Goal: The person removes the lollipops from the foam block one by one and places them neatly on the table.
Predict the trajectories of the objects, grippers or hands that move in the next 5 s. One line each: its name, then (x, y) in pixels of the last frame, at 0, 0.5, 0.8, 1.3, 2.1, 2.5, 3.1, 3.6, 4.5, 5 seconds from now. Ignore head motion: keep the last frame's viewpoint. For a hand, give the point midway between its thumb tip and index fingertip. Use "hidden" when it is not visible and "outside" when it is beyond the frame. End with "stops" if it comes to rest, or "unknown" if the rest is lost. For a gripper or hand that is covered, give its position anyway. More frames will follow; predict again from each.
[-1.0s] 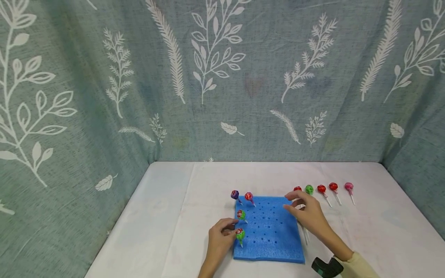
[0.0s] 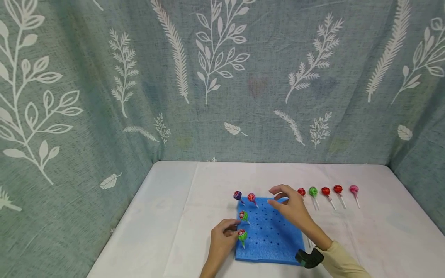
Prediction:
pink lollipop: (252, 198) (252, 198) (252, 198) (252, 198) (251, 198) (252, 197) (257, 192) (262, 192) (271, 194) (277, 195)
right hand: (261, 196) (253, 194) (249, 194) (242, 195) (240, 197) (242, 196) (246, 190) (251, 190) (260, 191) (266, 192)

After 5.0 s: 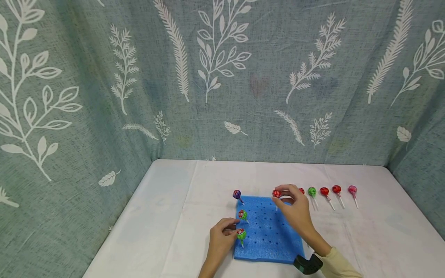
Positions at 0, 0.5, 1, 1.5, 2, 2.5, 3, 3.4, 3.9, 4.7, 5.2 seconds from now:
pink lollipop: (277, 195) (283, 195) (292, 198) (301, 201) (307, 203) (314, 206) (321, 210) (321, 213) (321, 217) (323, 221) (322, 221)
right hand: (265, 192) (272, 193) (281, 196) (289, 198) (296, 200) (302, 203) (308, 207) (309, 208) (307, 213) (309, 218) (309, 219)

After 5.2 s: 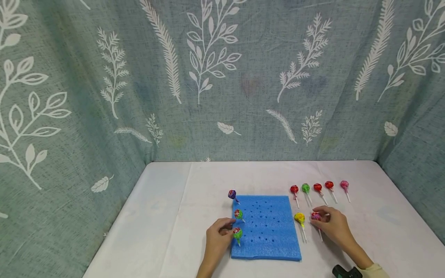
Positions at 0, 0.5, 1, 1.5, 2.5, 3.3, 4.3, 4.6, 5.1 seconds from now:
right hand: (304, 215) (304, 213) (294, 206) (276, 205) (246, 208) (233, 210) (226, 215) (227, 213) (229, 209)

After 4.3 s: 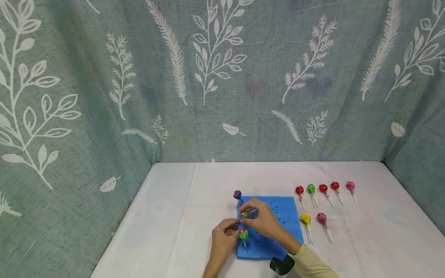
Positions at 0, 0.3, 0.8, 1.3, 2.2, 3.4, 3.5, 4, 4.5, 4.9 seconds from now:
green lollipop: (245, 215) (247, 213) (248, 208) (255, 205) (271, 203) (293, 203) (294, 202) (303, 202) (307, 202) (311, 203)
right hand: (232, 215) (233, 213) (235, 209) (243, 204) (258, 202) (280, 200) (282, 200) (290, 199) (294, 199) (298, 200)

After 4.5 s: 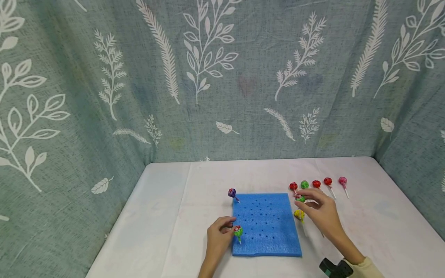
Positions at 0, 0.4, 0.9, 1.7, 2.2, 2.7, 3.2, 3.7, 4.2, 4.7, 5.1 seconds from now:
green lollipop: (300, 198) (304, 199) (310, 200) (318, 200) (324, 202) (328, 204) (331, 206) (331, 209) stops
right hand: (288, 196) (292, 196) (297, 196) (305, 197) (310, 199) (315, 200) (317, 203) (319, 207) (319, 209) (319, 207) (315, 202)

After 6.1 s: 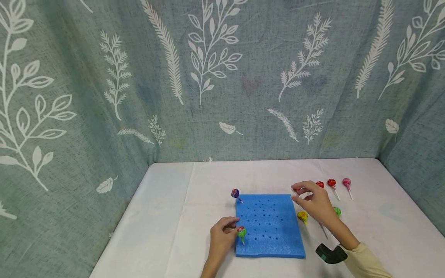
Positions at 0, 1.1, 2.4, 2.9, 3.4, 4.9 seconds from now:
purple lollipop: (235, 194) (235, 194) (235, 194) (235, 194) (240, 192) (262, 188)
right hand: (283, 191) (253, 188) (224, 190) (222, 194) (227, 192) (249, 187)

